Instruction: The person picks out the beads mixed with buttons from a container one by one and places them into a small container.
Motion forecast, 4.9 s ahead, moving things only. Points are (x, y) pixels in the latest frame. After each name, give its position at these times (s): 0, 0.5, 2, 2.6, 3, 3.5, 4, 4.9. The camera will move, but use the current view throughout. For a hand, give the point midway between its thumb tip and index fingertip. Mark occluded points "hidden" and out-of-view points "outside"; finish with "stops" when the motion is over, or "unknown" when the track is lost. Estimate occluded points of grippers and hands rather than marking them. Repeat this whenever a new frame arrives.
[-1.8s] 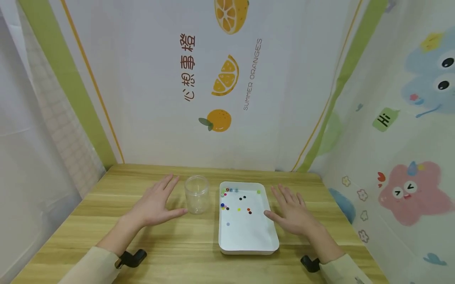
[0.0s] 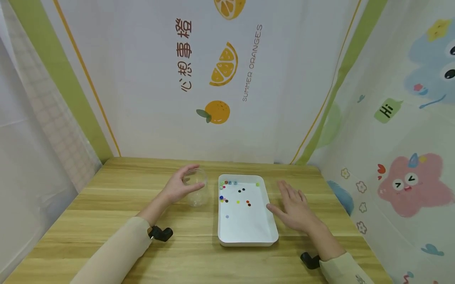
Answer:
right hand: (271, 193) (275, 191) (260, 179) (245, 178) (237, 184) (230, 190) (224, 195) (218, 199)

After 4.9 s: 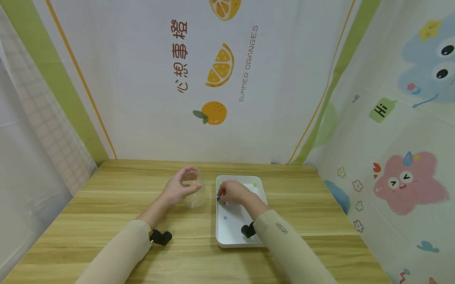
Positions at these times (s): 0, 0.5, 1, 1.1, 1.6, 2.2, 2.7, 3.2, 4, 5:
dark blue bead: (219, 199) (220, 197) (224, 191) (226, 189) (232, 182) (232, 177) (228, 175) (220, 170) (210, 164) (195, 168)
right hand: (216, 201) (216, 201) (220, 194) (221, 191) (227, 184) (228, 178) (224, 176) (216, 172) (205, 166) (191, 171)

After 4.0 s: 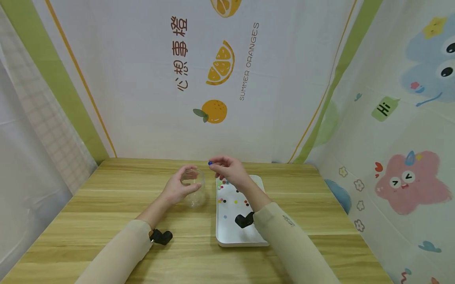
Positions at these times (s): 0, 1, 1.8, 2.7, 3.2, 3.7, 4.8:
dark blue bead: (210, 163) (195, 167) (189, 204) stops
right hand: (205, 165) (191, 170) (199, 167) (225, 171) (238, 170) (245, 172) (224, 183)

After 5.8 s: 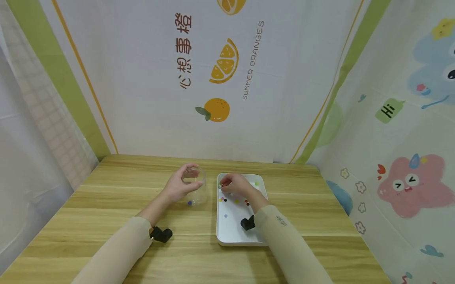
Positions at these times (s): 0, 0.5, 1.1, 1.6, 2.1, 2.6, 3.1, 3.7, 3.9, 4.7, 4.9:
clear bead: (220, 187) (220, 187) (220, 187) (221, 187) (223, 182) (226, 178) (227, 175) (229, 172) (228, 169) (222, 163) (218, 161)
right hand: (217, 188) (217, 189) (217, 190) (217, 188) (219, 184) (221, 179) (223, 177) (224, 173) (223, 171) (217, 166) (214, 164)

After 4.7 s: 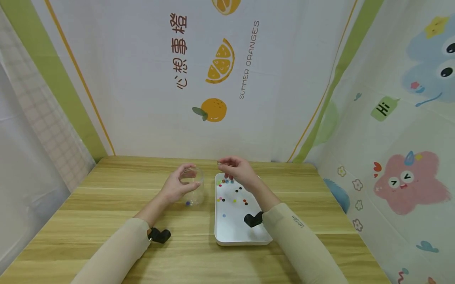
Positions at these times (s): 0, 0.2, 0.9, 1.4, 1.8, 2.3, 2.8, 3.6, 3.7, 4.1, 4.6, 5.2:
clear bead: (219, 163) (215, 161) (201, 163) (195, 165) (193, 167) hidden hidden hidden hidden hidden hidden hidden
right hand: (215, 166) (211, 164) (197, 165) (190, 168) (189, 170) (195, 167) (206, 164) (221, 173) (223, 174) (227, 181) (228, 186) (228, 187)

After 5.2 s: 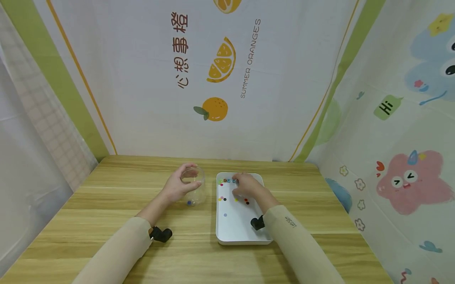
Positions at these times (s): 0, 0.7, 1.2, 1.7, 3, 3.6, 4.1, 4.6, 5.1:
pale blue translucent bead: (234, 181) (234, 184) (234, 186) (236, 185) (232, 175) (224, 173) (217, 171) (212, 169) (206, 167)
right hand: (230, 186) (231, 188) (231, 189) (232, 187) (227, 177) (218, 174) (211, 172) (206, 169) (200, 168)

